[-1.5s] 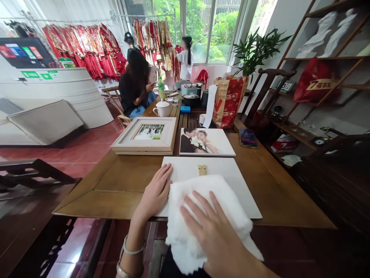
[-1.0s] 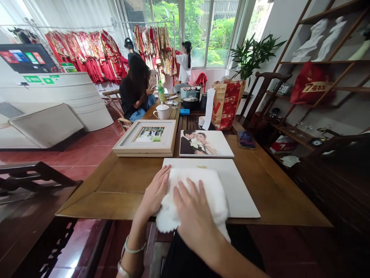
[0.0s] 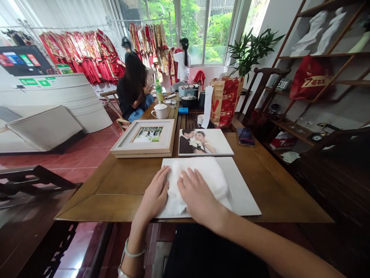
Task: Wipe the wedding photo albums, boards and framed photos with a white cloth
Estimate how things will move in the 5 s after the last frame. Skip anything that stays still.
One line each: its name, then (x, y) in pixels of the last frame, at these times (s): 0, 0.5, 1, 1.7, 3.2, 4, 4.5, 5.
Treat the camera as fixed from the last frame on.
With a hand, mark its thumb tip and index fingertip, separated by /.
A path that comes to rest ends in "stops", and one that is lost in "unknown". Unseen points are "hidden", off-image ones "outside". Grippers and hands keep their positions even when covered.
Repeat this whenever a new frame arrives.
white cleaning cloth: (194, 182) (204, 173) (215, 193) (255, 222) (235, 182) (223, 173) (244, 193) (244, 197)
right hand: (187, 199)/(179, 181) (198, 191)/(186, 172) (220, 214)/(193, 189) (270, 246)/(223, 210) (242, 201)/(214, 178) (218, 187)/(206, 168) (249, 212)/(222, 185) (244, 219)/(218, 181)

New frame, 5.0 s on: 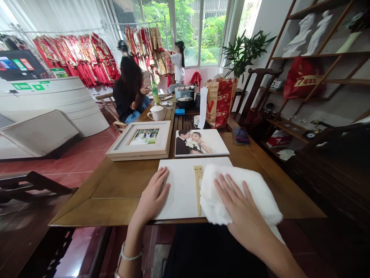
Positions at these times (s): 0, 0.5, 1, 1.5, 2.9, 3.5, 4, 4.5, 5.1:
white cleaning cloth: (240, 196) (230, 171) (232, 209) (211, 167) (205, 214) (186, 168) (197, 212) (188, 222) (202, 172)
right hand: (240, 218)/(214, 181) (224, 185)/(213, 163) (234, 234)/(204, 192) (205, 181)/(194, 161) (199, 241)/(178, 205) (186, 184)/(169, 169) (190, 237)/(173, 204) (169, 234)/(164, 207) (199, 186)/(186, 166)

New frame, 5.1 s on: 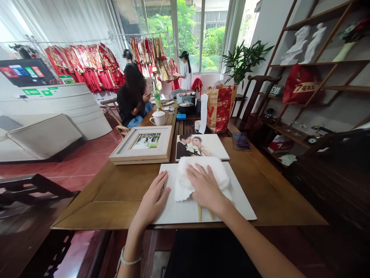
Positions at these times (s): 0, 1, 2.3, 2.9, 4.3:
white cleaning cloth: (202, 176) (202, 176) (235, 216) (219, 196) (234, 175)
right hand: (199, 191)/(187, 170) (202, 193)/(185, 173) (242, 243)/(207, 202) (217, 219)/(196, 186) (233, 192)/(214, 170)

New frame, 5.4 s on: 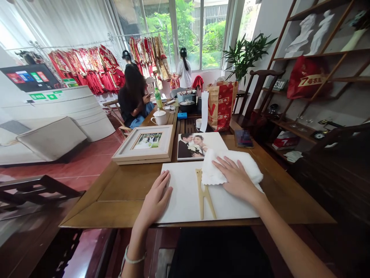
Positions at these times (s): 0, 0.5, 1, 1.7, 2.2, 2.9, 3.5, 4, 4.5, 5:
white cleaning cloth: (231, 168) (243, 198) (230, 175) (227, 174) (238, 198) (233, 191) (225, 172) (236, 194) (227, 182) (230, 184)
right hand: (231, 182)/(213, 163) (250, 220)/(216, 188) (229, 191)/(211, 169) (226, 189)/(209, 168) (239, 217)/(213, 186) (231, 210)/(211, 181) (220, 184)/(209, 165) (232, 212)/(212, 183) (221, 197)/(209, 173) (227, 200)/(209, 175)

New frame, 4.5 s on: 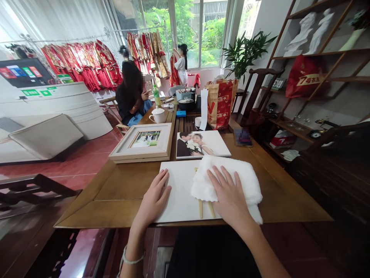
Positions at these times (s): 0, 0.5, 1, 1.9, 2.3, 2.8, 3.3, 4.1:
white cleaning cloth: (226, 181) (229, 183) (230, 189) (230, 188) (219, 178) (221, 212) (198, 174) (194, 186)
right hand: (220, 196)/(208, 172) (225, 198)/(208, 174) (224, 205)/(209, 178) (227, 206)/(209, 178) (216, 194)/(200, 171) (225, 240)/(192, 200) (193, 189)/(183, 169) (180, 201)/(176, 180)

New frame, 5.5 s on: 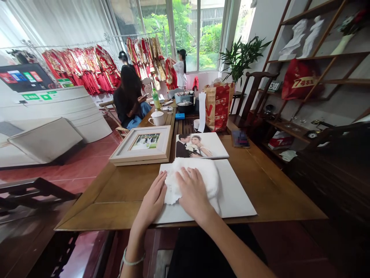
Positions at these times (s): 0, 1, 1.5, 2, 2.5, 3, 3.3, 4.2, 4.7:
white cleaning cloth: (191, 181) (199, 210) (201, 175) (206, 186) (214, 183) (227, 171) (230, 176) (245, 192) (232, 170)
right hand: (181, 191)/(176, 173) (198, 224)/(177, 203) (200, 190)/(185, 173) (213, 208)/(188, 185) (216, 203)/(196, 178) (231, 187)/(209, 169) (232, 192)/(211, 172) (250, 215)/(220, 187) (234, 183)/(216, 166)

